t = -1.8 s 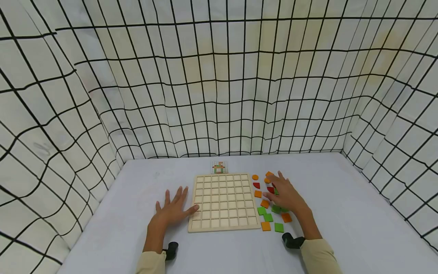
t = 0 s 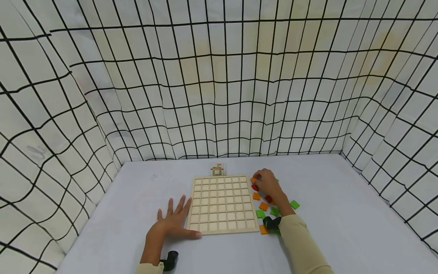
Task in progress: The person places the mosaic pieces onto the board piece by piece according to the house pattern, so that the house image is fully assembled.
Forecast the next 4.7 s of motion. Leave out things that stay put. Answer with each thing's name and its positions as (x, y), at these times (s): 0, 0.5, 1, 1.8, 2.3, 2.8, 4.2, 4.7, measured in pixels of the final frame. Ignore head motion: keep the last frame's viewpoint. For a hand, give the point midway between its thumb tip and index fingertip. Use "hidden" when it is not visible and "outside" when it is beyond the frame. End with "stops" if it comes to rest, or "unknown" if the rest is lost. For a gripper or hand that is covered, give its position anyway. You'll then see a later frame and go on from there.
orange round tile: (253, 180) (253, 180) (251, 179) (234, 180) (225, 179) (222, 180) stops
right hand: (244, 179) (244, 180) (242, 179) (225, 180) (216, 179) (212, 179) (211, 179) (215, 176)

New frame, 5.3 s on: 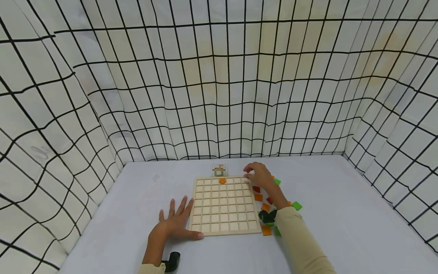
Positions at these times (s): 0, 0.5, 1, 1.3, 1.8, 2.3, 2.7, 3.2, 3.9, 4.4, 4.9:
orange round tile: hidden hidden hidden (267, 183) (268, 184) (267, 182) (264, 180) (258, 180) (245, 179) (236, 179) (233, 180)
right hand: (235, 173) (249, 177) (257, 181) (258, 183) (258, 183) (257, 182) (255, 180) (247, 181) (235, 179) (227, 179) (223, 180)

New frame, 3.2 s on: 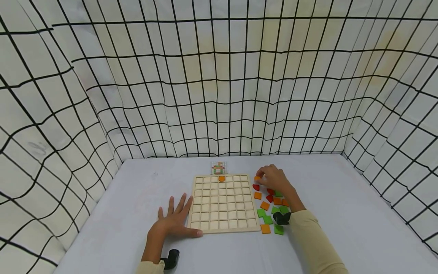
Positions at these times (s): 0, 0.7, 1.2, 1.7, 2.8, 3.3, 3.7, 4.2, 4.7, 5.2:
orange round tile: (257, 178) (244, 178) (236, 177) (233, 178) stops
right hand: (247, 179) (235, 177) (226, 177) (223, 178) stops

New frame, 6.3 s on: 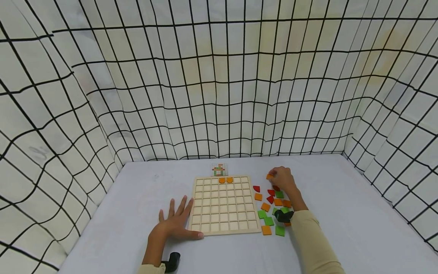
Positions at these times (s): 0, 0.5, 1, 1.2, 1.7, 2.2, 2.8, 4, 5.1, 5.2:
orange square tile: (270, 177) (269, 177) (266, 177) (262, 177) (250, 177) (239, 179) (227, 183) (222, 187) stops
right hand: (260, 177) (260, 177) (257, 177) (253, 176) (242, 177) (229, 179) (216, 184) (213, 186) stops

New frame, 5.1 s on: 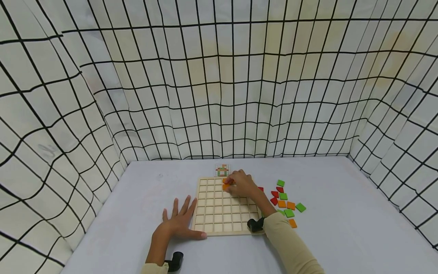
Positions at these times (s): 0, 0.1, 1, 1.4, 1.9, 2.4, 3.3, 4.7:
red quarter-circle tile: (261, 190) (261, 190) (261, 190) (261, 190) (261, 190) (262, 188) (263, 188) (254, 184)
right hand: (217, 185) (217, 185) (233, 181) (246, 181) (251, 188) (250, 188) (254, 188) (246, 185)

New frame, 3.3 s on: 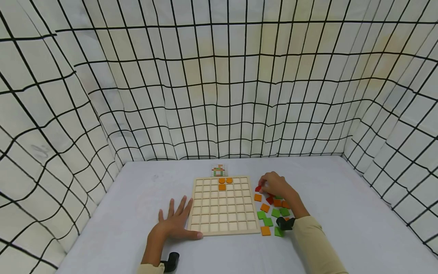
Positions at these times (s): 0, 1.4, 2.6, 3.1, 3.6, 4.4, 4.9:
red quarter-circle tile: (259, 188) (250, 184) (222, 188) (212, 193) (209, 194) stops
right hand: (250, 188) (242, 185) (215, 190) (205, 193) (201, 194) stops

